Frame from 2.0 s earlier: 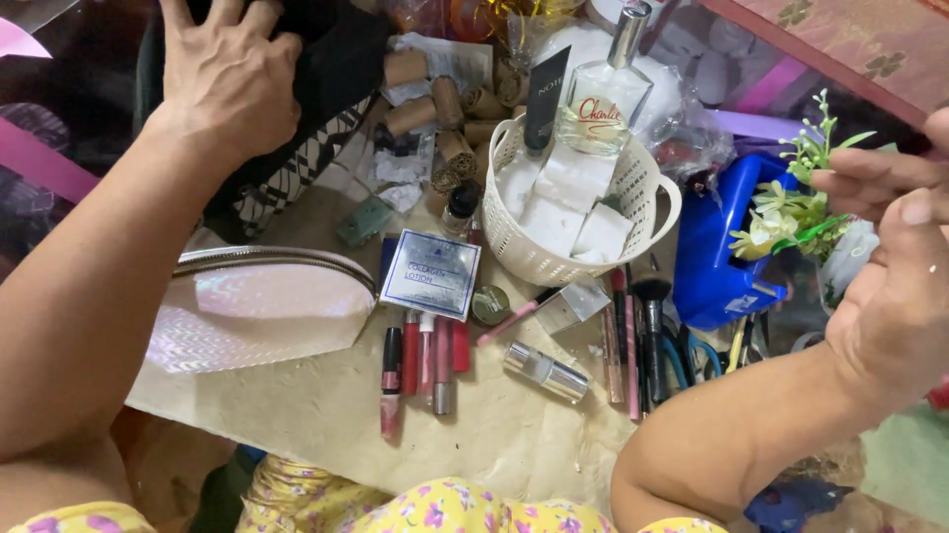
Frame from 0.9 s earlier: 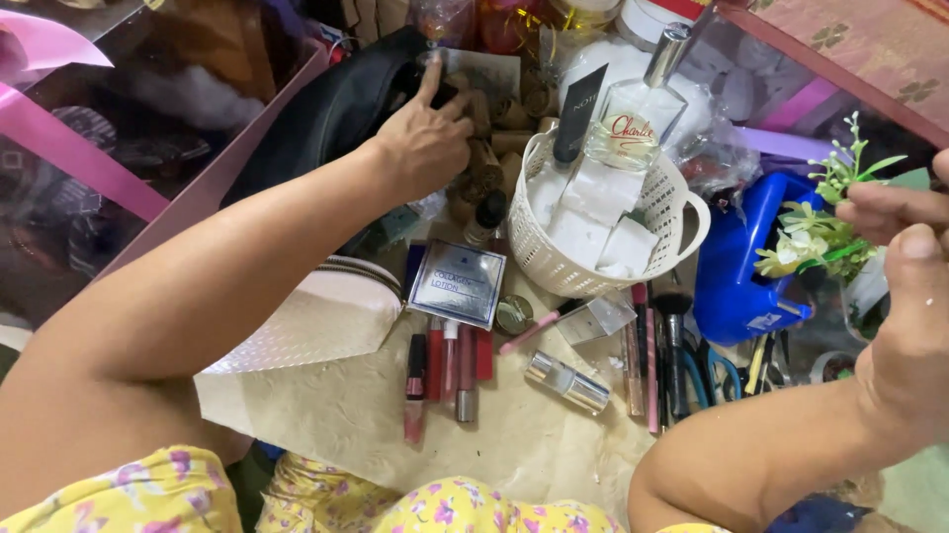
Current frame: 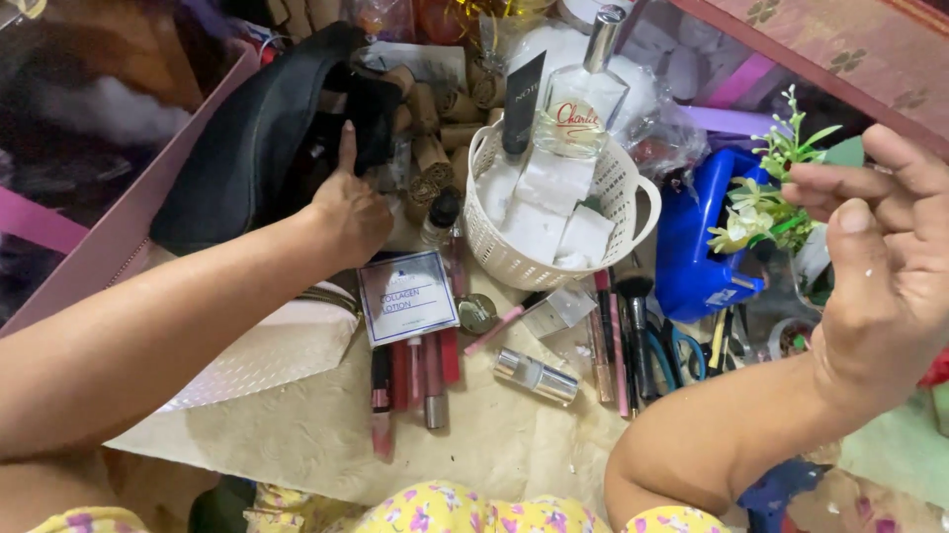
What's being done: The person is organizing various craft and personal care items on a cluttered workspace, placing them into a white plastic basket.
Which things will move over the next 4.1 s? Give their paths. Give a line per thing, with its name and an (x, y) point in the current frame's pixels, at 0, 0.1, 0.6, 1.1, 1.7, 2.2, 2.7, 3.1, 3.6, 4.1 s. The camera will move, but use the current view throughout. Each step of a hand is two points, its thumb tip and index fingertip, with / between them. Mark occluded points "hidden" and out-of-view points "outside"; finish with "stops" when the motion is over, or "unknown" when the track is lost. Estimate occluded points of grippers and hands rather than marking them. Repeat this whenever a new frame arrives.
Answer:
small green bottle: (481, 218) (499, 216) (596, 201) hidden hidden (631, 193) (631, 194) (639, 189) (641, 174) (624, 166)
left hand: (362, 240)/(358, 237) (374, 238)/(373, 228) (591, 189)/(610, 177) (619, 177)/(619, 189) (599, 189)/(606, 193) (601, 174)/(615, 185) (603, 172)/(639, 178) (633, 200)/(628, 183) (644, 189)/(627, 166) (628, 158)/(614, 124)
right hand: (852, 204)/(876, 140) (853, 205)/(876, 138) (840, 190)/(858, 133) (824, 184)/(843, 125) (817, 184)/(832, 127) (815, 185)/(831, 128) (810, 180)/(826, 128) (808, 183)/(821, 128) (755, 180)/(747, 142) (639, 189)/(636, 134)

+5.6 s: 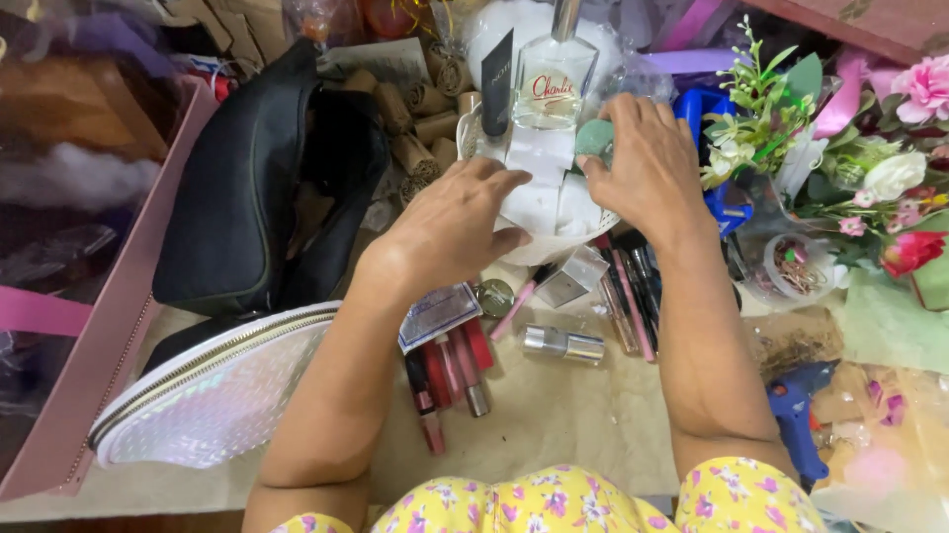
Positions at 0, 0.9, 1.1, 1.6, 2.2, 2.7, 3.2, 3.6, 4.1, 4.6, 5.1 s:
left hand: (523, 236)/(524, 172) (518, 243)/(523, 189) (532, 219)/(529, 170) (581, 216)/(542, 184) (579, 212)/(539, 181) (583, 218)/(538, 191) (582, 217)/(541, 188) (582, 215)/(540, 186) (582, 213)/(551, 179) (554, 182)/(547, 140) (473, 147)/(476, 127)
right hand: (582, 164)/(605, 128) (590, 176)/(616, 144) (598, 162)/(629, 134) (582, 143)/(607, 126) (608, 157)/(606, 139) (589, 153)/(590, 122) (592, 153)/(595, 137) (613, 148)/(591, 133) (605, 155)/(582, 135) (594, 150)/(589, 120) (644, 110)/(640, 78)

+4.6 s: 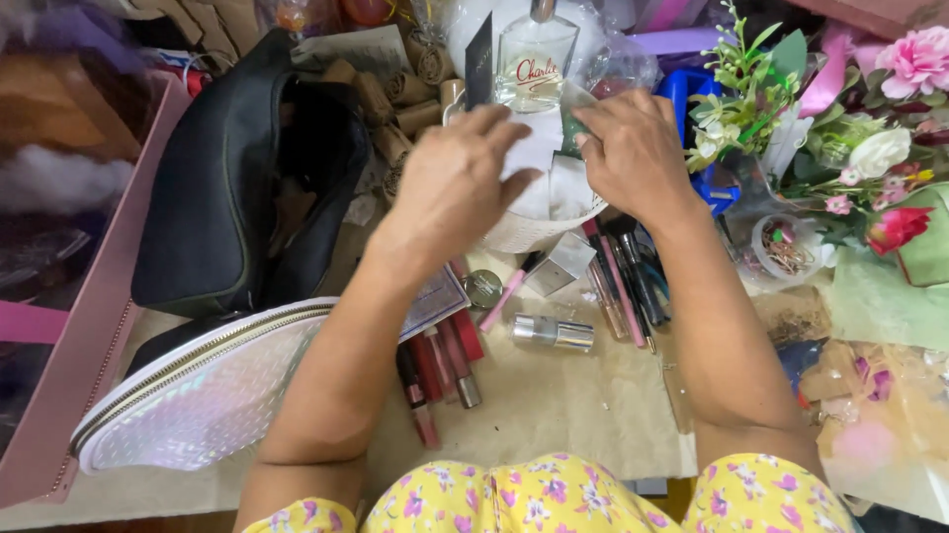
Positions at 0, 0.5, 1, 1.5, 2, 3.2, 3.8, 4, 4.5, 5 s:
left hand: (537, 171)/(529, 129) (453, 137)/(454, 117) (443, 146)/(452, 61) (585, 217)/(603, 133) (656, 241)/(650, 137) (448, 272)/(425, 222) (465, 277)/(431, 223) (482, 135)/(449, 78) (546, 36)/outside (550, 69)/outside
right hand: (578, 137)/(573, 107) (626, 94)/(620, 62) (645, 118)/(699, 17) (614, 170)/(608, 57) (739, 111)/(638, 49) (781, 141)/(826, 61) (751, 140)/(767, 71) (767, 139)/(782, 70) (888, 130)/(923, 64) (759, 178)/(741, 198)

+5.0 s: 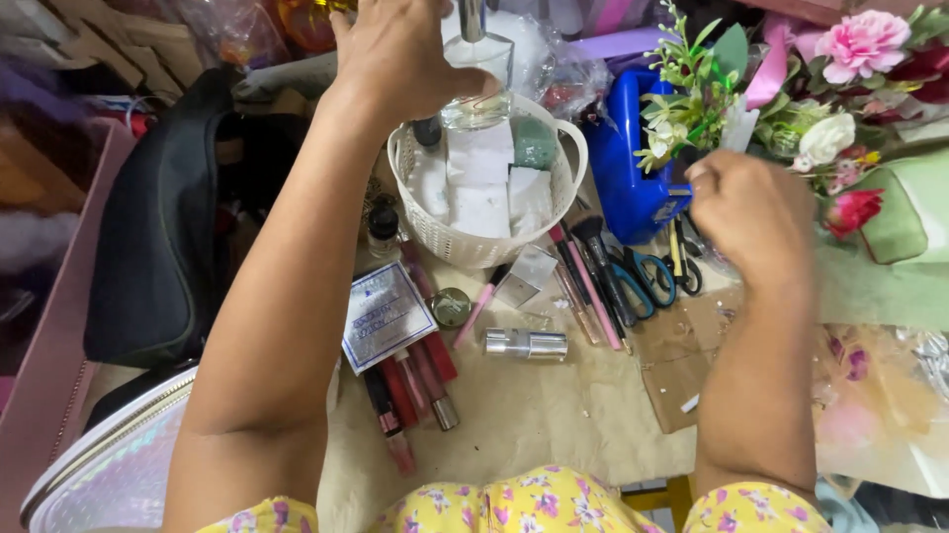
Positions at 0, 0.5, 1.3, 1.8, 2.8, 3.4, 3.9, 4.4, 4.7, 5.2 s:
Charlie glass perfume bottle: (476, 81) (478, 80) (477, 84) (478, 81) (481, 81) (483, 81) (475, 76) (432, 70) (379, 63) (368, 61)
left hand: (488, 84)/(448, 1) (493, 91)/(450, 45) (491, 90)/(451, 41) (490, 87)/(448, 42) (494, 89)/(461, 37) (497, 88)/(465, 33) (495, 86)/(457, 27) unknown
right hand: (705, 175)/(692, 195) (664, 168)/(675, 183) (669, 170)/(674, 201) (689, 159)/(690, 187) (670, 205)/(666, 235) (670, 206)/(667, 235) (692, 205)/(697, 238) (582, 114)/(594, 143) (502, 99)/(534, 126) (540, 78)/(542, 133)

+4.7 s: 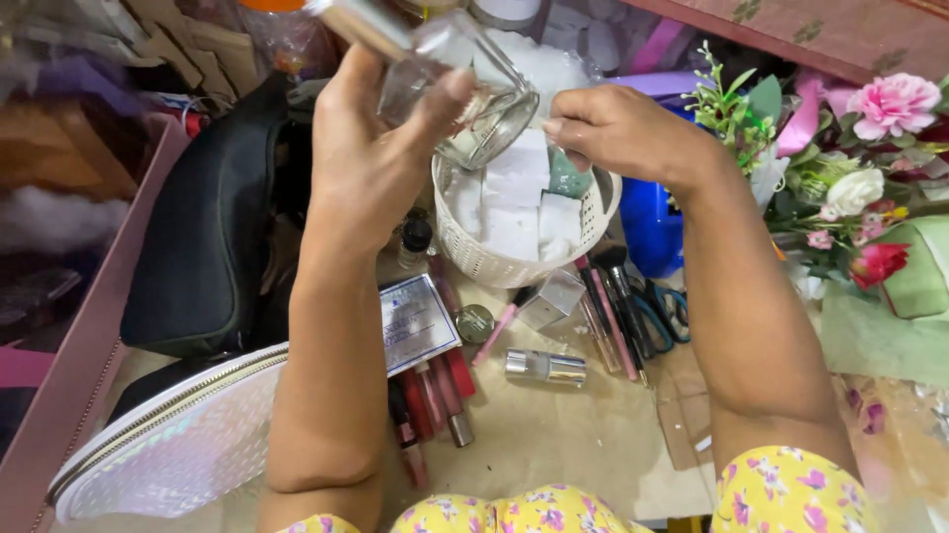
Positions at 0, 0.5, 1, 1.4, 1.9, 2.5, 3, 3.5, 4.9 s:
Charlie glass perfume bottle: (460, 92) (453, 89) (471, 98) (476, 103) (514, 118) (546, 148) (543, 122) (568, 160) (461, 90)
left hand: (468, 74)/(443, 50) (398, 80)/(434, 57) (425, 94)/(450, 55) (429, 115)/(439, 49) (446, 129)/(472, 160) (476, 157)/(501, 83) (513, 148)/(499, 71) (560, 182)/(551, 97) (464, 107)/(421, 27)
right hand: (549, 129)/(577, 157) (610, 118)/(602, 167) (572, 108)/(580, 159) (585, 121)/(584, 181) (602, 162)/(513, 214) (579, 190)/(517, 236) (630, 223)/(611, 168) (672, 188)/(589, 182) (706, 211)/(702, 237)

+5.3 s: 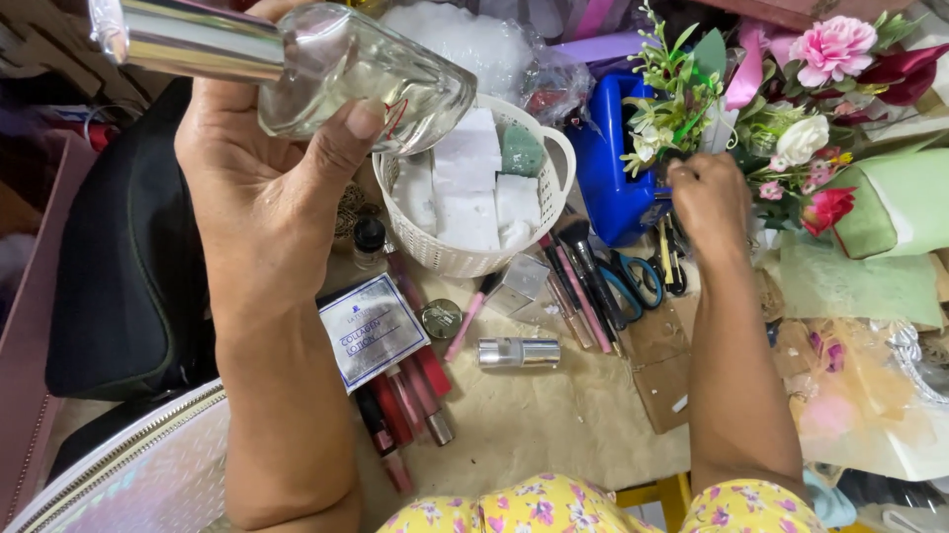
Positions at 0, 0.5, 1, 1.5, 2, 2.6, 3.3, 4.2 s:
Charlie glass perfume bottle: (368, 83) (375, 83) (384, 86) (415, 90) (398, 90) (416, 96) (416, 94) (457, 88)
left hand: (375, 103)/(309, 17) (383, 104)/(323, 18) (378, 106)/(332, 19) (359, 84)/(370, 27) (325, 69)/(368, 42) (359, 83)/(379, 39) (369, 111)/(365, 21) (382, 104)/(394, 32)
right hand: (673, 163)/(676, 183) (667, 206)/(665, 228) (655, 207)/(654, 231) (657, 211)/(656, 231) (648, 226)/(635, 243) (537, 144)/(533, 187) (512, 154)/(503, 184) (634, 114)/(525, 54)

